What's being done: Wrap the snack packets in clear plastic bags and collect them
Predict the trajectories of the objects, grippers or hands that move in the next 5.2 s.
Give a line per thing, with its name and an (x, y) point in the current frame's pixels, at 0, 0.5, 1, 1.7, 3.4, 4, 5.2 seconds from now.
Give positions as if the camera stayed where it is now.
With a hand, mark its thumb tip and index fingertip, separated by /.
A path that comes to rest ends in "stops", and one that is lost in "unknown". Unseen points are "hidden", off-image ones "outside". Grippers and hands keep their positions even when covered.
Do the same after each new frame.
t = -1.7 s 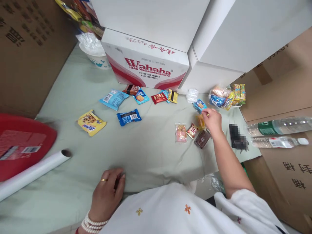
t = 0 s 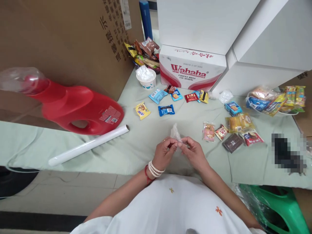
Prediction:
clear plastic bag: (175, 135) (174, 137) (175, 138) (179, 142) (174, 139) (166, 141) (178, 142)
left hand: (178, 143)/(176, 146) (163, 134)/(164, 136) (168, 131)/(164, 134) (177, 134)/(172, 139) (166, 129)/(171, 135) (151, 135)/(167, 138) (163, 140)/(162, 145)
right hand: (180, 144)/(180, 144) (182, 144)/(184, 148) (184, 148)/(185, 153) (182, 152)/(181, 140) (208, 133)/(209, 125) (165, 156)/(163, 154) (193, 144)/(194, 138)

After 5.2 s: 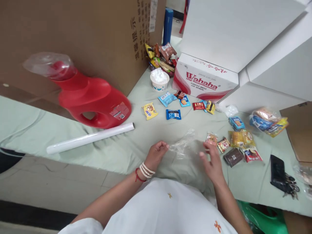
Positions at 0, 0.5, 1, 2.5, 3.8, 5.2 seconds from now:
red snack packet: (198, 106) (198, 106) (198, 106) (211, 106) (181, 147) (181, 147)
yellow snack packet with dark stripe: (210, 107) (210, 107) (210, 107) (208, 107) (187, 142) (187, 142)
left hand: (169, 145)/(166, 149) (176, 144)/(173, 143) (171, 133)/(172, 138) (167, 150)/(171, 140) (159, 159)/(169, 151) (168, 131)/(168, 130)
right hand: (197, 153)/(198, 147) (184, 145)/(180, 145) (201, 150)/(202, 144) (209, 104)/(214, 107) (194, 177)/(192, 166) (193, 145)/(192, 147)

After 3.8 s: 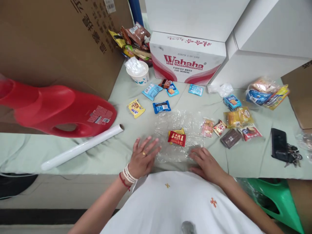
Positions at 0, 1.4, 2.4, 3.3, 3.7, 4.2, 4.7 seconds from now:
left hand: (153, 155)/(162, 146) (156, 125)/(157, 124) (168, 126)/(169, 123) (172, 129)/(170, 115) (172, 127)/(164, 111) (170, 133)/(174, 133) (177, 133)/(172, 124)
right hand: (191, 165)/(187, 156) (186, 135)/(185, 137) (181, 128)/(181, 130) (180, 121)/(181, 114) (179, 127)/(174, 127) (179, 144)/(171, 142) (193, 136)/(194, 130)

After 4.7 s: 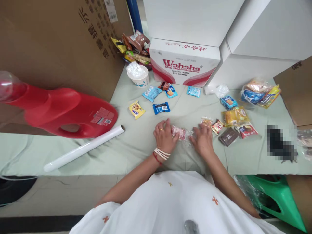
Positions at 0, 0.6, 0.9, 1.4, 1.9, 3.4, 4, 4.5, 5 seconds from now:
clear plastic bag: (180, 134) (190, 131) (216, 114) (219, 102) stops
yellow snack packet with dark stripe: hidden (190, 131) (216, 114) (219, 102) stops
clear plastic bag: (221, 90) (221, 90) (221, 90) (217, 90) (200, 104) (172, 135) (167, 135) (170, 137) (174, 138)
clear bowl of wrapped snacks: (258, 94) (258, 94) (258, 94) (258, 94) (258, 94) (287, 96) (285, 72) stops
left hand: (177, 133)/(172, 124) (189, 147)/(195, 135) (184, 144)/(188, 131) (157, 143)/(156, 137) (174, 135)/(173, 132) (170, 138)/(165, 138) (167, 137)/(161, 139) (165, 138)/(167, 138) (169, 139)/(167, 135)
right hand: (192, 135)/(193, 129) (192, 136)/(190, 135) (220, 114)/(217, 112) (219, 94)/(218, 92) (204, 105)/(202, 107) (276, 110)/(271, 110) (266, 85)/(267, 89) (229, 121)/(227, 118) (175, 136)/(176, 142)

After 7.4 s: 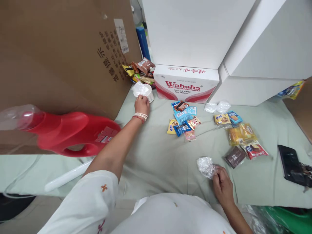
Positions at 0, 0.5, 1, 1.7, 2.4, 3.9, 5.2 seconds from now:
clear plastic bag: (206, 167) (202, 166) (202, 166) (203, 161) hidden (194, 152) (194, 152)
white paper bowl with blue pattern: (144, 94) (210, 112) (220, 94) (212, 89) (221, 153) (289, 113) (289, 113)
bunch of crumpled plastic bags: (141, 88) (174, 97) (234, 114) (234, 114) (234, 114) (234, 114) hidden
translucent pink bowl: (142, 79) (142, 79) (142, 79) (142, 79) (142, 79) (143, 81) (192, 105)
heap of assorted snack packets: (141, 72) (141, 72) (141, 72) (141, 72) (141, 72) (141, 72) (187, 113)
left hand: (149, 99)/(149, 102) (198, 101)/(198, 105) (211, 98)/(206, 97) (207, 98)/(205, 98) unknown
right hand: (215, 174)/(212, 173) (213, 174)/(209, 174) (216, 174)/(211, 174) (214, 169)/(209, 166) (251, 170)/(245, 159) (188, 167)/(184, 159) (192, 165)/(185, 159)

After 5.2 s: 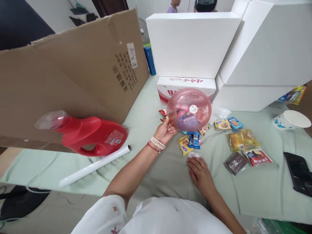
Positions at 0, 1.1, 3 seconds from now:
translucent pink bowl: (189, 110) outside (272, 129)
heap of assorted snack packets: (185, 118) (177, 117) (177, 117)
wrapped golden yellow snack packets: (243, 140) (243, 140) (261, 129)
left hand: (170, 113)/(170, 122) (198, 171)/(203, 167) (174, 175)/(183, 173)
right hand: (191, 169)/(185, 163) outside (267, 122)/(266, 120)

